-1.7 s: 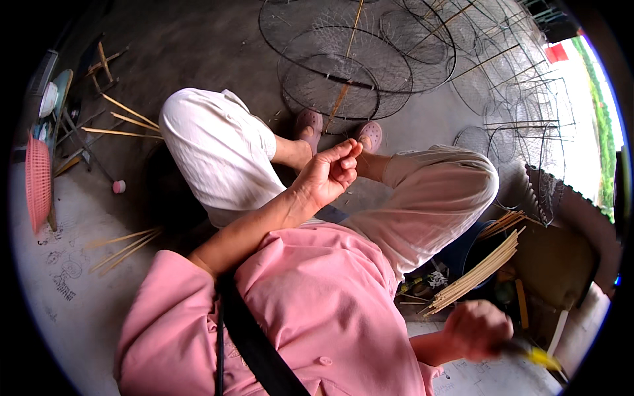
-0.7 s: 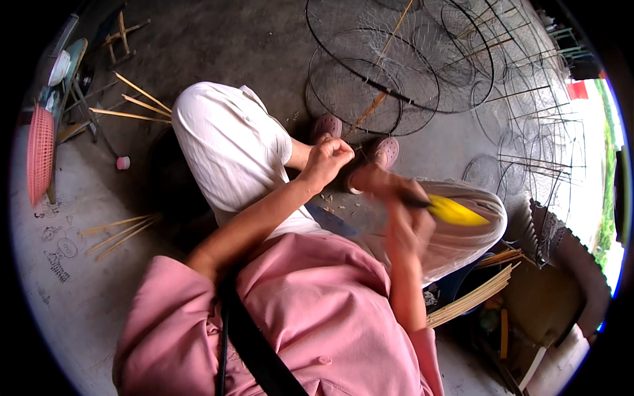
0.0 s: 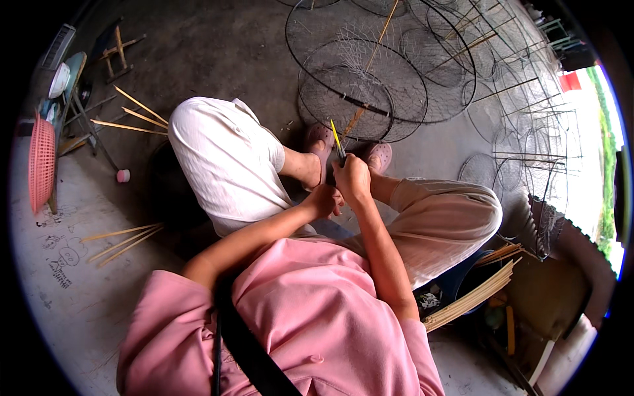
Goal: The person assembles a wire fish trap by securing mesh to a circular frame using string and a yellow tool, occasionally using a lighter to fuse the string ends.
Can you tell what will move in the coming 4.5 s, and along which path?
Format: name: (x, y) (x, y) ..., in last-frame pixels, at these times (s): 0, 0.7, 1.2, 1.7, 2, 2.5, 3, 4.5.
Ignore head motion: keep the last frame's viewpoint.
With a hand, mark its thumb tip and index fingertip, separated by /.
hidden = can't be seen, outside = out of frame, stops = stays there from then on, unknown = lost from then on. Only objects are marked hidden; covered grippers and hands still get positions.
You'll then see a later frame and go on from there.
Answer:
yellow netting shuttle: (338, 144) (333, 160) (322, 165) (331, 143) (334, 147) (332, 148) (337, 149) (328, 151)
wire mesh fish trap with bamboo sticks: (369, 74) (372, 77) (371, 81) (361, 80) (364, 75) (364, 84) (360, 91) (336, 96)
left hand: (333, 202)/(333, 204) (328, 174)/(337, 159) (334, 178)/(333, 154) (338, 158)/(336, 141) (331, 148)/(332, 139) (327, 150)/(328, 157) (329, 151)/(329, 158) (337, 161)/(342, 165)
right hand: (327, 160)/(335, 165) (346, 173)/(351, 165) (335, 175)/(337, 151) (345, 154)/(347, 153) (345, 155)/(346, 152) (343, 158)/(342, 155) (349, 157)/(348, 159) (334, 173)/(337, 163)

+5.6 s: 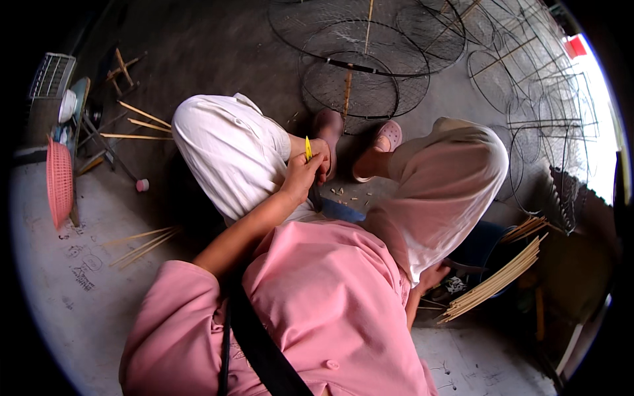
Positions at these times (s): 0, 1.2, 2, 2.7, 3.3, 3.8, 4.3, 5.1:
yellow netting shuttle: (309, 153) (305, 122) (284, 234) (367, 127) (409, 113) hidden hidden (610, 159)
wire mesh fish trap with bamboo sticks: (362, 59) (362, 59) (362, 59) (369, 65) (376, 58) (461, 78) (344, 12) (326, 91)
left hand: (316, 153)/(320, 158) (314, 115)/(317, 120) (303, 235)/(329, 237) (278, 87)/(276, 64) (338, 85)/(335, 70) unknown
right hand: (435, 259)/(441, 255) (379, 171)/(370, 163) (316, 258)/(333, 233) (336, 127)/(346, 112) (354, 97)/(360, 85) unknown

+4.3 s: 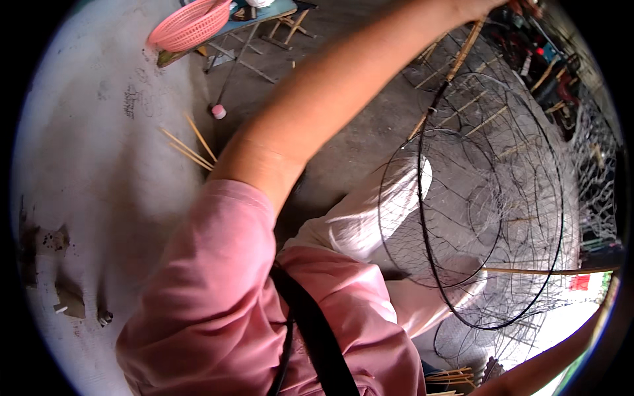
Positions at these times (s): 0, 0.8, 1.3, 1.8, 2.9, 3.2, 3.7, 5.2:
yellow netting shuttle: (567, 291) (533, 307) (487, 218) (275, 88) (313, 132) (334, 128) (490, 147) (520, 367)
wire mesh fish trap with bamboo sticks: (475, 203) (425, 222) (410, 175) (264, 129) (274, 164) (278, 163) (278, 163) hidden
left hand: outside (382, 156)/(390, 145) (319, 139)/(321, 130) (219, 156)/(211, 152) (235, 174)/(226, 170) (243, 167)/(235, 161) (430, 152)/(428, 161) (487, 114)/(489, 124)

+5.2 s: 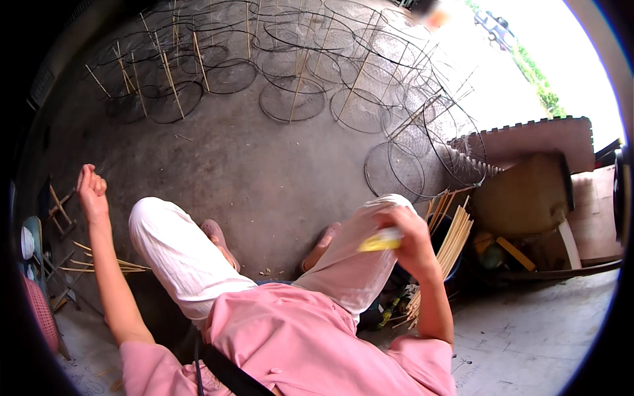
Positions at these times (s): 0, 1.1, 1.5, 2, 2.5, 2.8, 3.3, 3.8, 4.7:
yellow netting shuttle: (382, 242) outside (467, 362) (292, 137) (261, 270) (366, 224) (276, 200) (266, 176) (182, 275)
wire mesh fish trap with bamboo sticks: (421, 158) (421, 158) (421, 158) (331, 157) (198, 211) (196, 219) (171, 220) stops
left hand: (79, 165)/(87, 165) (168, 332)/(172, 335) (123, 388)/outside (136, 220)/(144, 210) (142, 204)/(143, 195) (137, 211)/(144, 213) (171, 202)/(174, 188) (119, 208)/(124, 206) (169, 229)/(177, 230)
right hand: (371, 227)/(370, 223) (318, 392)/(308, 378) (424, 328)/(411, 325) (302, 145)/(301, 145) (224, 286)/(212, 271) (332, 259)/(328, 244) (253, 220)/(257, 198) (240, 174)/(240, 178) (190, 259)/(182, 248)

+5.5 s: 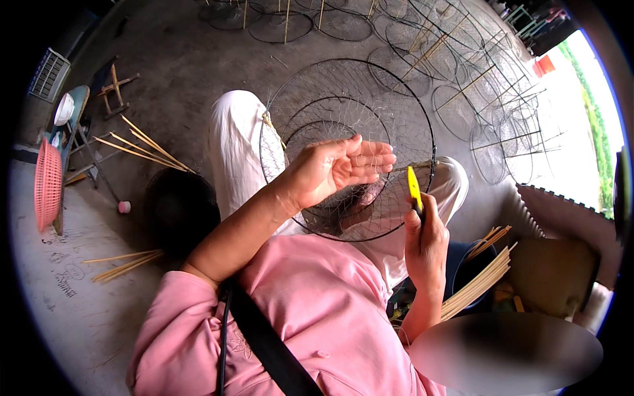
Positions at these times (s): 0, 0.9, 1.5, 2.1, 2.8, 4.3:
yellow netting shuttle: (415, 193) (390, 200) (383, 198) (374, 189) (380, 170) (380, 168)
wire mesh fish trap with bamboo sticks: (345, 148) (344, 156) (340, 161) (342, 158) (334, 154) (316, 157)
left hand: (347, 134)/(377, 148) (348, 147)/(374, 162) (350, 156)/(373, 169) (346, 149)/(378, 161) (319, 138)/(341, 133) (297, 155)/(315, 160)
right hand: (398, 209)/(408, 198) (379, 214)/(393, 210) (378, 213)/(397, 196) (364, 205)/(372, 194) (388, 197)/(382, 166) (370, 187)/(377, 164)

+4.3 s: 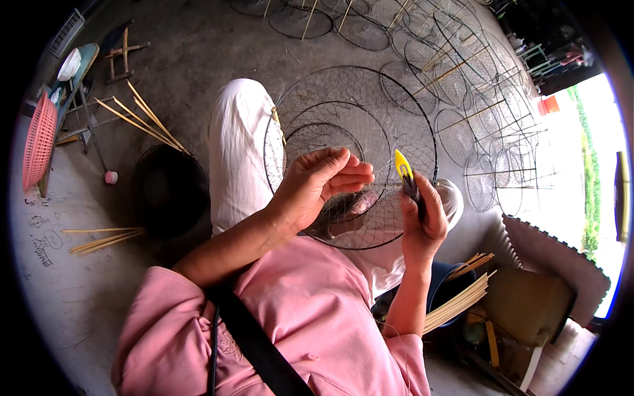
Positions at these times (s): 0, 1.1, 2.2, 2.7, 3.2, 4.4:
yellow netting shuttle: (407, 178) (379, 188) (355, 216) (359, 210) (338, 223) (331, 230)
wire mesh fish trap with bamboo sticks: (349, 156) (333, 163) (314, 169) (308, 175) (308, 187) (300, 201)
left hand: (330, 151)/(347, 160) (318, 170)/(332, 172) (301, 164)/(321, 161) (296, 183)/(312, 157) (299, 198)/(315, 169) (289, 206)/(306, 192)
right hand: (394, 195)/(406, 174) (379, 207)/(383, 181) (346, 228)/(350, 206) (361, 232)/(360, 212) (361, 245)/(343, 221) (353, 249)/(339, 231)

